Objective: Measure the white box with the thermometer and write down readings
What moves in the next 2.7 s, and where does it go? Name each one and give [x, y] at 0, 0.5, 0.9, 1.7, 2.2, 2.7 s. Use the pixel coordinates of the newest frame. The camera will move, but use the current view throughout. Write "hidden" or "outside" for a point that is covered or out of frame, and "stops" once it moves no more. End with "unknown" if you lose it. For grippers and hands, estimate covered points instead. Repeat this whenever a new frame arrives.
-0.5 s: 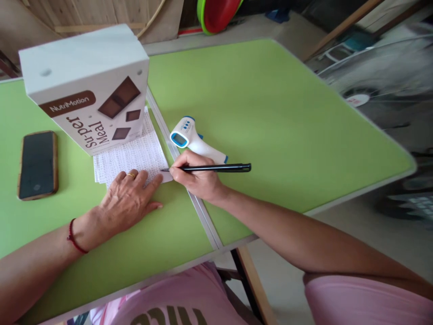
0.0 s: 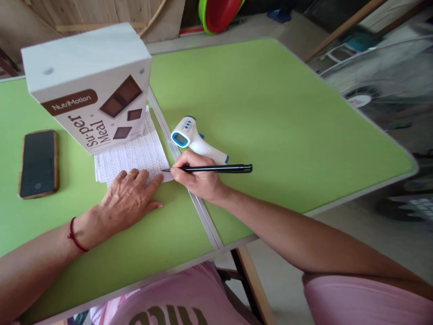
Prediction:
black pen: [208, 169] [210, 168] [209, 168] [213, 166] [216, 165] [212, 166]

